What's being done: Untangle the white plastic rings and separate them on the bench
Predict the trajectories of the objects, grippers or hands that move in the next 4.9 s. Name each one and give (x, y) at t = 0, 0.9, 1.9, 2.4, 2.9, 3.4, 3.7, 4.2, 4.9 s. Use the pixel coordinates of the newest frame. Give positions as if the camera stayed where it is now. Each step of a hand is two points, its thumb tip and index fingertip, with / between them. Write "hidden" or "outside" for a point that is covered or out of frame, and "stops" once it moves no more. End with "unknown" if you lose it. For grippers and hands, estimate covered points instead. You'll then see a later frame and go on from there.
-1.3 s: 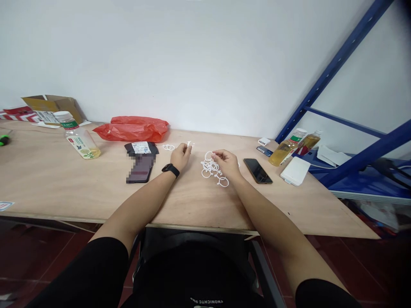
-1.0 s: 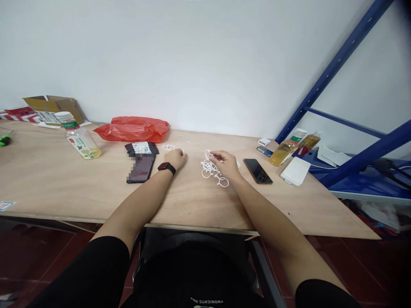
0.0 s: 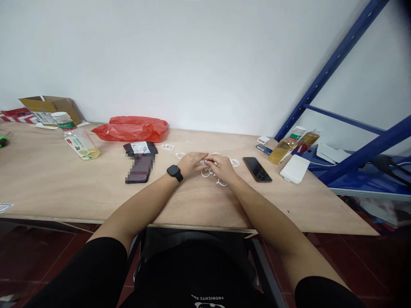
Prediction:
white plastic ring: (168, 146) (170, 147) (181, 150) (181, 150) (181, 150) (181, 150) hidden hidden hidden
white plastic ring: hidden hidden (203, 159) (206, 156) (207, 157) (206, 161) (194, 157) (184, 152) (181, 149)
left hand: (209, 166)/(210, 156) (182, 154)/(177, 151) (204, 154)/(207, 148) (203, 154)/(207, 147) (209, 156)/(209, 155) (209, 162)/(204, 160) (200, 156)/(198, 156) (185, 155)/(185, 155) (208, 164)/(209, 163)
right hand: (206, 161)/(202, 161) (210, 164)/(207, 162) (203, 165)/(203, 154) (208, 154)/(208, 152) (208, 156)/(208, 154) (207, 162)/(207, 161) (208, 161)/(205, 159) (207, 164)/(203, 166) (211, 152)/(210, 151)

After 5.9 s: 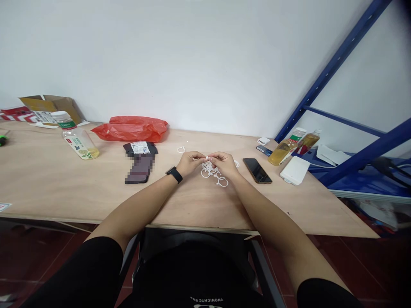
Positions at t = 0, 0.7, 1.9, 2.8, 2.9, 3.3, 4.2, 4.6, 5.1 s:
tangled bunch of white plastic rings: (213, 171) (213, 171) (213, 171) (213, 171) (213, 171) (213, 171) (212, 172) (211, 172) (209, 180)
left hand: (208, 159)/(206, 160) (207, 160)/(203, 160) (206, 164)/(203, 164) (208, 164)/(209, 155) (208, 163)/(210, 155) (205, 164)/(206, 158) (208, 177)/(207, 164) (209, 174)/(207, 163) (208, 169)/(206, 160)
right hand: (208, 158)/(208, 157) (205, 159)/(204, 158) (211, 157)/(208, 154) (209, 158)/(205, 160) (209, 158)/(205, 160) (213, 157)/(210, 150) (215, 157)/(212, 156) (218, 157)/(215, 152) (207, 167)/(203, 166)

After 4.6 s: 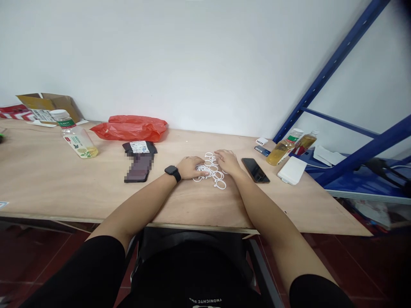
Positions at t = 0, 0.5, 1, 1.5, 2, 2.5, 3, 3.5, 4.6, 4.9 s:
tangled bunch of white plastic rings: (211, 172) (208, 179) stops
left hand: (208, 174)/(206, 163) (207, 168)/(206, 160) (209, 177)/(208, 164) (206, 163)/(205, 161) (205, 161)/(206, 161) (207, 162)/(207, 163) (209, 160)/(207, 164) (208, 162)/(207, 165) (205, 160)/(204, 163) (208, 162)/(206, 166)
right hand: (217, 157)/(214, 152) (206, 167)/(202, 166) (209, 170)/(206, 170) (210, 165)/(208, 166) (208, 161)/(205, 158) stops

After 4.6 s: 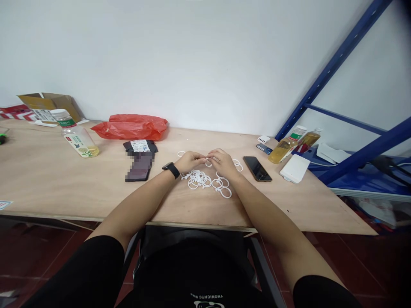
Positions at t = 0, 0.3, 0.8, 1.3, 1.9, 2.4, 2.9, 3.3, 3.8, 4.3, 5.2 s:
white plastic ring: (209, 163) (208, 162) (207, 157) (208, 160) (208, 163) (209, 158) (184, 153) (183, 154) (181, 155) (181, 155) hidden
white plastic ring: hidden hidden hidden hidden hidden hidden (200, 168) (208, 160) (207, 159) (205, 161) (190, 146)
left hand: (206, 158)/(205, 161) (209, 160)/(207, 165) (209, 157)/(207, 160) (209, 158)/(207, 162) (210, 160)/(208, 165) (207, 154)/(206, 158) (188, 154)/(184, 152) (191, 148)/(190, 146) (205, 156)/(204, 160) (204, 158)/(204, 162) (192, 148)/(191, 150)
right hand: (210, 158)/(206, 157) (210, 158)/(207, 157) (209, 156)/(208, 152) (210, 158)/(210, 160) (212, 161)/(210, 166) (209, 156)/(205, 159) (202, 169)/(199, 167) (210, 159)/(210, 157) (205, 161)/(206, 160) (208, 160)/(204, 159) (204, 161)/(202, 156)

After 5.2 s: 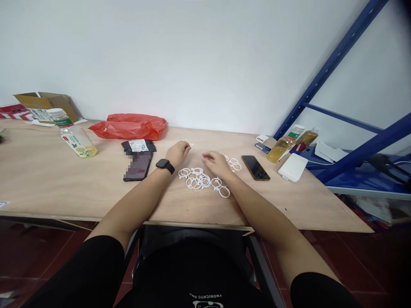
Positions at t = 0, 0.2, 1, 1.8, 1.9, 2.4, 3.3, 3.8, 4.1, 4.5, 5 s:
white plastic ring: hidden (196, 172) (203, 160) (204, 163) (204, 162) (205, 163) (188, 154) (183, 153) (183, 153) hidden hidden
white plastic ring: hidden hidden hidden hidden hidden hidden (200, 170) (205, 164) (206, 162) (200, 150) (189, 155)
left hand: (191, 148)/(190, 149) (187, 152)/(185, 154) (203, 158)/(204, 156) (206, 161)/(203, 162) (206, 161)/(203, 162) (207, 161)/(204, 162) (191, 152)/(189, 152) (205, 162)/(203, 165) (205, 161)/(204, 163) (198, 151)/(197, 153) (193, 152)/(191, 153)
right hand: (203, 160)/(201, 155) (196, 174)/(193, 173) (204, 157)/(203, 157) (207, 159)/(206, 158) (207, 159)/(205, 158) (209, 158)/(206, 158) (205, 169)/(199, 168) (208, 161)/(204, 157) (209, 159)/(206, 158) (206, 157)/(205, 146) (200, 168)/(199, 169)

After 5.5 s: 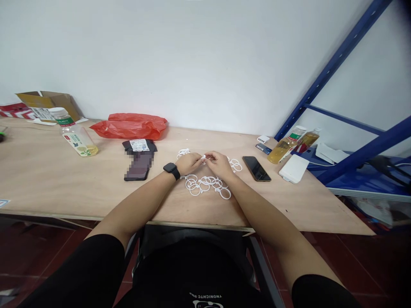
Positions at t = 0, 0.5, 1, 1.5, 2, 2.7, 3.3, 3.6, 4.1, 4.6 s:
white plastic ring: (204, 160) (204, 164) (206, 161) (197, 158) (196, 155) (196, 155) hidden hidden hidden hidden
white plastic ring: hidden hidden hidden hidden hidden (192, 168) (199, 159) (202, 164) (201, 161) (204, 155)
left hand: (205, 159)/(202, 165) (205, 162)/(201, 165) (206, 160)/(201, 165) (196, 157)/(193, 157) (194, 162)/(190, 162) (195, 161)/(194, 161) (196, 155)/(196, 151) (205, 159)/(202, 160) (206, 154)/(200, 160) (205, 147)/(202, 154)
right hand: (206, 159)/(203, 156) (207, 161)/(203, 160) (208, 159)/(204, 157) (203, 162)/(201, 156) (202, 163)/(199, 157) (201, 171)/(192, 168) (199, 164)/(198, 161) (204, 157)/(204, 162) (202, 158)/(200, 163) (207, 150)/(206, 157)

